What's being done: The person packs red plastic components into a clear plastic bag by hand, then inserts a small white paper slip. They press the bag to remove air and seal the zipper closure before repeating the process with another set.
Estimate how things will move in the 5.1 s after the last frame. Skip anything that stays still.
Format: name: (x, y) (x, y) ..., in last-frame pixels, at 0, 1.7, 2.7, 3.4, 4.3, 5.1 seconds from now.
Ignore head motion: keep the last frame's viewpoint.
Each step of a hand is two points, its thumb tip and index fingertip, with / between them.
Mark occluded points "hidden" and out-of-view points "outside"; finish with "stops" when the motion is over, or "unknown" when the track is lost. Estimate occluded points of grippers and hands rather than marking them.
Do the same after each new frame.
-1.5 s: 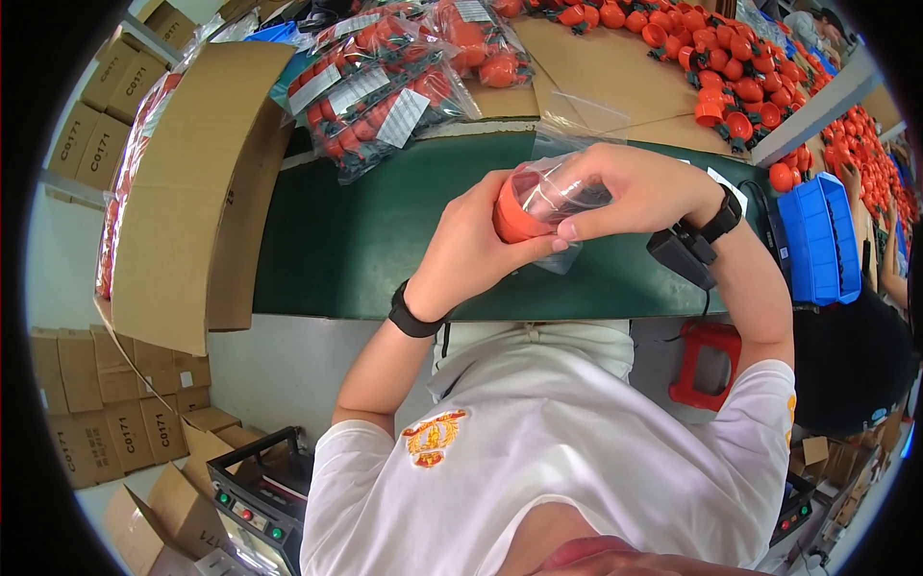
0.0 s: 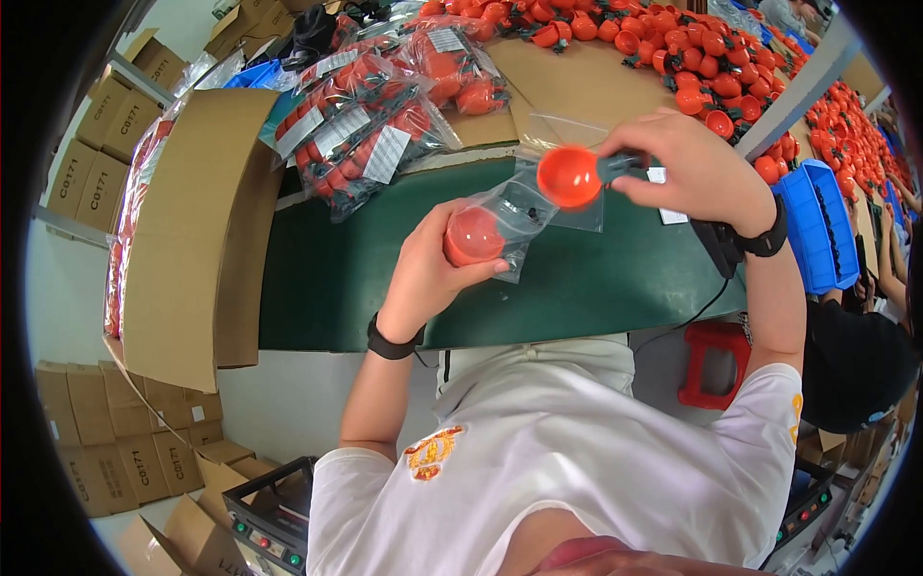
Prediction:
clear zip bag of stacked red cups: (495, 228) (515, 233) (528, 240) (490, 224) (520, 236) (524, 227)
red cup with black valve: (577, 176) (497, 203) hidden hidden hidden hidden
red cup with black valve: (720, 125) (720, 125) (720, 125) (719, 129) (528, 208) (506, 190)
left hand: (505, 264)/(475, 208) (508, 212)/(502, 196) (533, 227)/(506, 189) (502, 234)/(465, 203) (537, 255)/(504, 195) (539, 215)/(512, 188)
right hand: (626, 176)/(619, 140) (546, 197)/(543, 180) (513, 243)/(507, 230) (723, 132)/(737, 133) (558, 192)/(565, 191) (535, 197)/(539, 192)

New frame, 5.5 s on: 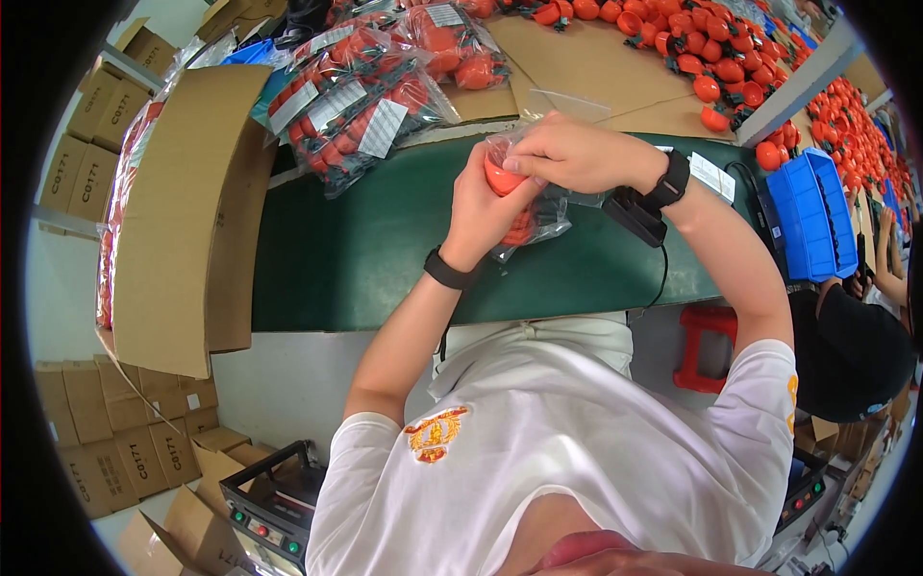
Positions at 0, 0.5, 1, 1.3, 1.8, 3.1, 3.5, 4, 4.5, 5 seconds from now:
clear zip bag of stacked red cups: (522, 196) (528, 185) (527, 183) (506, 193) (519, 196) (525, 199) (523, 196) (517, 185) (516, 192) (492, 172)
red cup with black valve: (715, 120) (715, 120) (715, 120) (697, 108) (604, 116) (511, 150) (507, 154) hidden hidden hidden
left hand: (539, 177)/(514, 146) (542, 181)/(507, 141) (534, 188)/(504, 153) (512, 190)/(484, 148) (534, 203)/(497, 150) (522, 157)/(517, 145) (534, 173)/(512, 149) (539, 173)/(508, 138) (533, 180)/(507, 135) (500, 176)/(467, 128)
right hand: (512, 166)/(530, 172) (541, 148)/(549, 142) (744, 100)/(727, 82) (715, 128)/(707, 114) (640, 126)/(625, 98) (544, 129)/(554, 123) (533, 155)/(530, 150) (515, 171)/(537, 177) (512, 190)/(536, 181) (673, 32)/(674, 37)

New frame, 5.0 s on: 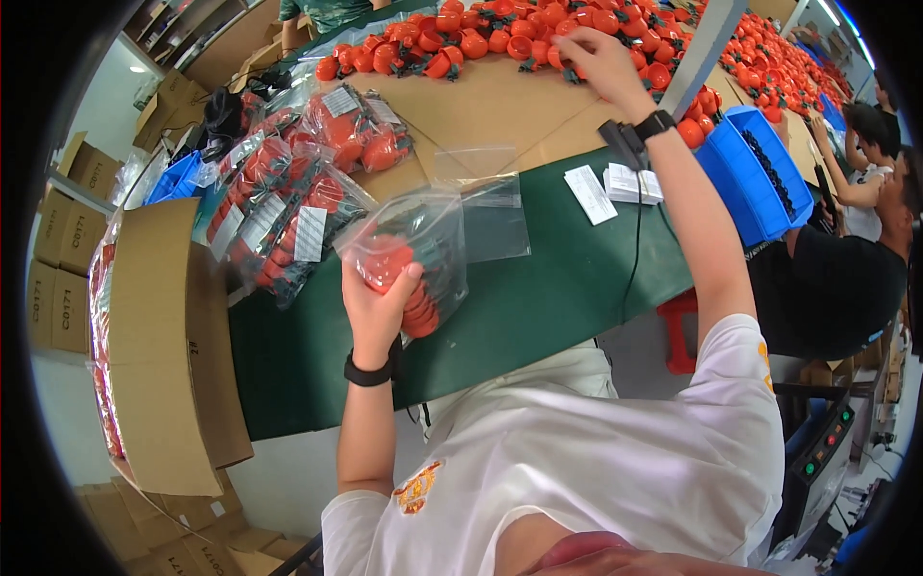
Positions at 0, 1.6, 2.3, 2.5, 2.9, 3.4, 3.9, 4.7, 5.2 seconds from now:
clear zip bag of stacked red cups: (410, 259) (416, 286) (443, 276) (439, 279) (427, 280) (429, 280) (426, 276) (374, 271) (380, 280)
red cup with black valve: (565, 55) (468, 216) (449, 260) (418, 257) (407, 255) hidden hidden hidden hidden
red cup with black valve: (569, 111) (569, 111) (569, 111) (569, 111) (569, 111) (569, 111) (569, 111) (595, 82) (603, 82)
left hand: (417, 263)/(377, 223) (420, 302)/(374, 251) (462, 294)/(413, 234) (461, 286)/(417, 234) (448, 264)/(414, 229) (474, 272)/(417, 220) (448, 255)/(398, 211) (371, 290)/(334, 246) (404, 297)/(343, 245)
right hand: (553, 50)/(558, 52) (514, 237)/(502, 210) (478, 243)/(473, 221) (455, 246)/(454, 225) (426, 244)/(422, 237) (423, 271)/(433, 272) (433, 249)/(425, 242) (618, 86)/(615, 71) (611, 87)/(617, 73)

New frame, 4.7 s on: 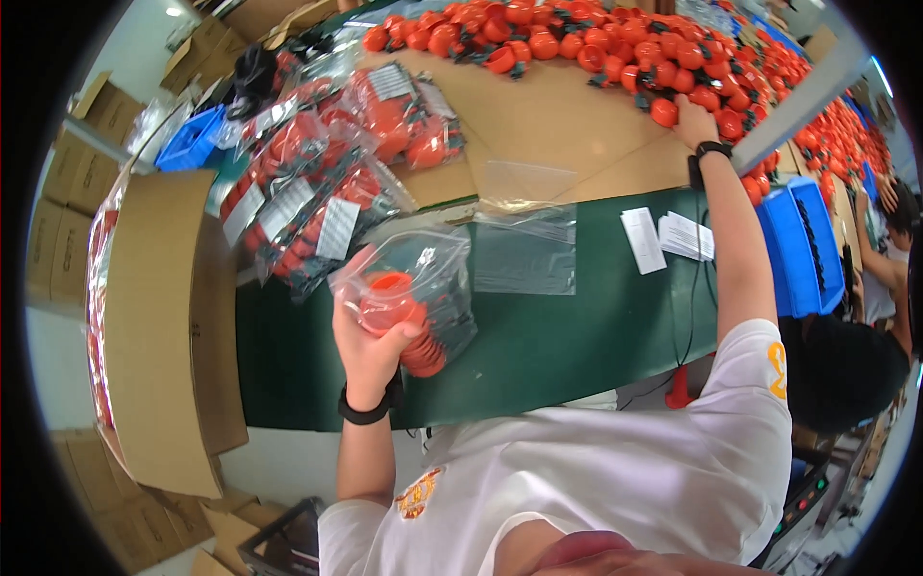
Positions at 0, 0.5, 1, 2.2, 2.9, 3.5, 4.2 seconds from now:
clear zip bag of stacked red cups: (415, 295) (422, 307) (471, 319) (485, 332) (461, 336) (449, 338) (446, 337)
red cup with black valve: (665, 111) (677, 118) (512, 302) (461, 318) (436, 330) (412, 341) (415, 323)
left hand: (414, 325)/(370, 251) (448, 334)/(382, 256) (505, 358)/(434, 269) (503, 320)/(465, 255) (483, 312)/(440, 238) (465, 310)/(422, 233) (471, 318)/(404, 226)
right hand: (687, 121)/(687, 104) (685, 125)/(694, 111) (588, 279)/(595, 239) (498, 271)/(513, 252) (486, 353)/(492, 315) (457, 312)/(460, 283) (475, 307)/(463, 256)

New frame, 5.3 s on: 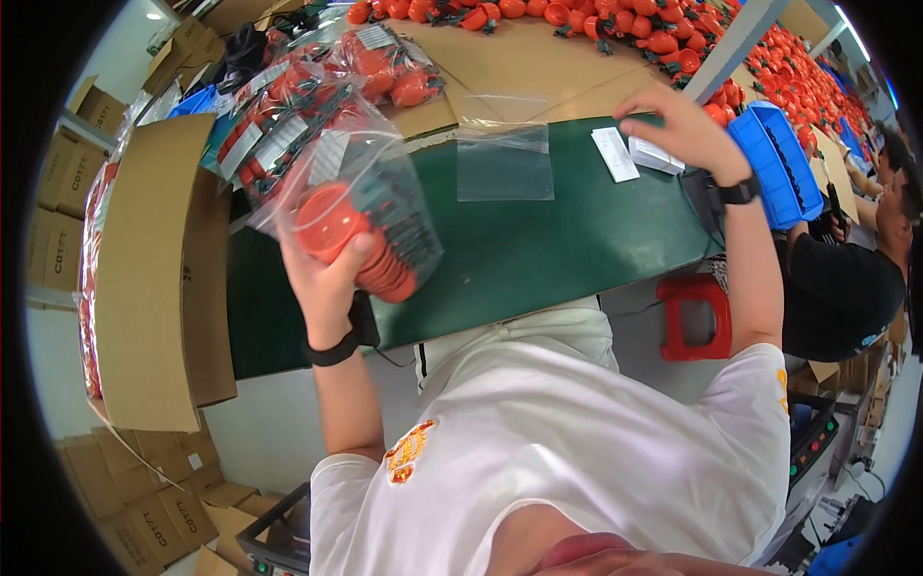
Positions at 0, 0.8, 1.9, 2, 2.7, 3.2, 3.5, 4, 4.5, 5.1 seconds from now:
clear zip bag of stacked red cups: (361, 219) (370, 213) (423, 192) (427, 189) (467, 192) (433, 209) (436, 200) (462, 149) (467, 140) (447, 103)
white printed paper slip: (653, 153) (647, 146) (744, 171) (753, 166) (495, 160) (451, 165) (443, 148) (448, 83) (476, 80) (455, 81)
left hand: (372, 231)/(304, 174) (387, 235)/(313, 175) (446, 235)/(372, 149) (450, 234)/(379, 147) (497, 242)/(432, 134) (483, 239)/(417, 135) (457, 221)/(403, 120) (461, 260)/(445, 185) (461, 246)/(446, 190) (463, 204)/(433, 147)
right hand: (626, 130)/(621, 112) (626, 165)/(609, 140) (744, 166)/(752, 159) (756, 164)/(765, 157) (524, 128)/(501, 128) (468, 219)/(437, 162) (452, 164)/(461, 135) (454, 68)/(453, 67) (476, 76)/(477, 62) (436, 45)/(456, 36)

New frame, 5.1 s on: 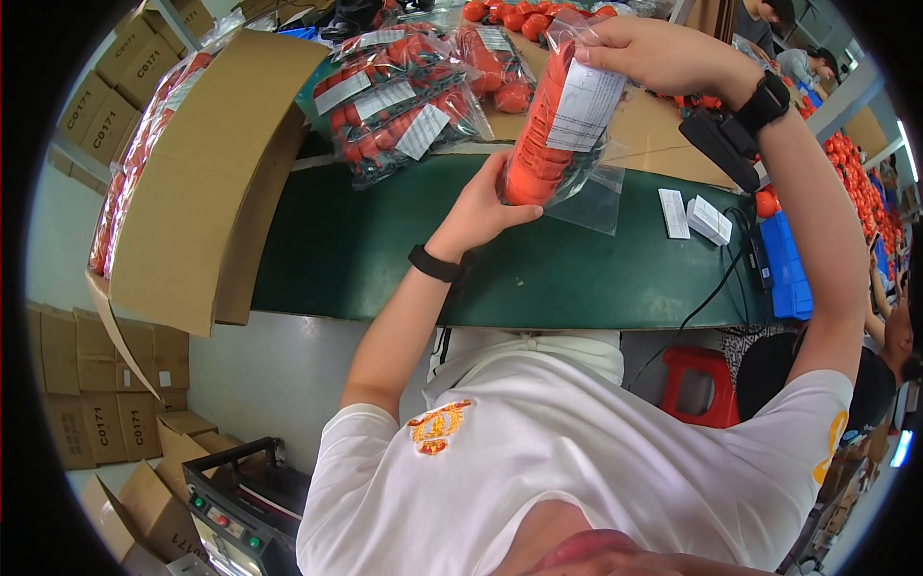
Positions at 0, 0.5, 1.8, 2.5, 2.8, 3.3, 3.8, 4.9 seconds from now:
clear zip bag of stacked red cups: (562, 121) (555, 109) (558, 112) (540, 174) (556, 177) (558, 179) (557, 190) (554, 184)
white printed paper slip: (586, 105) (575, 98) (567, 139) (536, 193) (541, 211) (544, 216) stops
left hand: (543, 213)/(529, 154) (549, 190)/(530, 137) (549, 196)/(531, 133) (545, 180)/(542, 141) (553, 202)/(557, 148) (560, 215)/(540, 129) (555, 230)/(544, 134) (558, 223)/(536, 134)
right hand: (580, 70)/(590, 68) (573, 64)/(583, 69) (574, 103)/(582, 95) (596, 49)/outside (589, 141)/(577, 78) (600, 125)/(610, 51) (657, 87)/(639, 30) (604, 125)/(597, 122)

